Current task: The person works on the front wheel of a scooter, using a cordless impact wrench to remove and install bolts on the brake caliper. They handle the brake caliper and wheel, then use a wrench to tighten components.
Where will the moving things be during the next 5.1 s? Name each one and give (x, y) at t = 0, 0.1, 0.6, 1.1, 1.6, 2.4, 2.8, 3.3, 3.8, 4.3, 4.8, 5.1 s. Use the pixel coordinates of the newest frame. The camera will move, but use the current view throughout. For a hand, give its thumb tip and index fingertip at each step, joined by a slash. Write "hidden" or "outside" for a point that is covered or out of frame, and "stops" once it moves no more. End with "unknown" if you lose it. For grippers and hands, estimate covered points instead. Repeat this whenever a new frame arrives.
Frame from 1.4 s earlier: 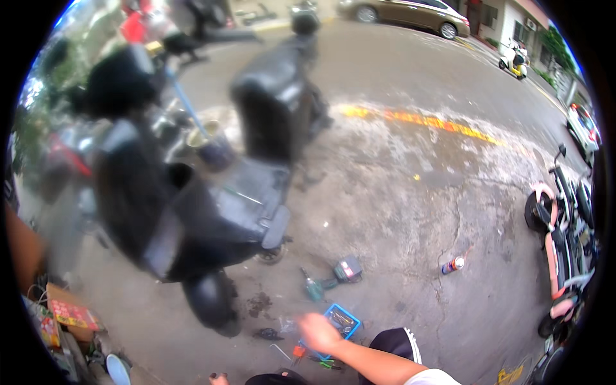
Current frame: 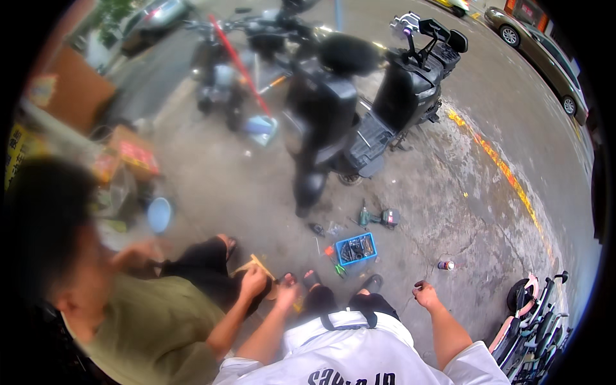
left hand: (295, 284)/(293, 279) (308, 278)/(307, 273) (314, 285)/(316, 276) (315, 290)/(318, 278) (314, 301)/(314, 288) (295, 301)/(298, 293) (291, 339)/(288, 331) (316, 342)/(311, 333) (316, 344)/(318, 335) (311, 345)/(321, 334) (302, 345)/(320, 331) (302, 346)/(317, 335)
right hand: (412, 290)/(415, 286) (407, 292)/(410, 287) (407, 297)/(409, 293) (413, 306)/(414, 303) (415, 294)/(416, 291) (429, 284)/(431, 280) (422, 281)/(423, 276) (433, 293)/(433, 290) (424, 284)/(423, 280) (433, 289)/(433, 286) stops

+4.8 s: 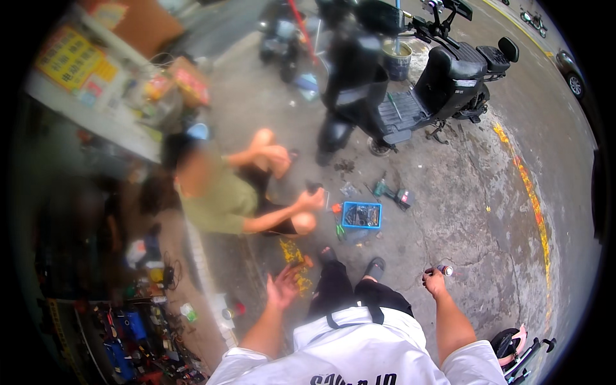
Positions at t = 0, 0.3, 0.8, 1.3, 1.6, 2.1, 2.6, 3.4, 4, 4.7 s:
left hand: (267, 272)/(290, 266) (268, 277)/(288, 273) (272, 275)/(289, 273) (271, 278)/(288, 276) (270, 278)/(286, 276) (271, 277)/(287, 276) (272, 276)/(288, 274) (292, 246)/(317, 239) (320, 234)/(347, 229) (257, 264)/(271, 264)
right hand: (424, 275)/(425, 273) (420, 278)/(421, 275) (415, 277)/(416, 274) (414, 279)/(415, 276) (414, 278)/(415, 275) (416, 280)/(417, 277) (416, 281)/(417, 278) (429, 249)/(410, 249) (435, 234)/(392, 230) (425, 286)/(424, 287)

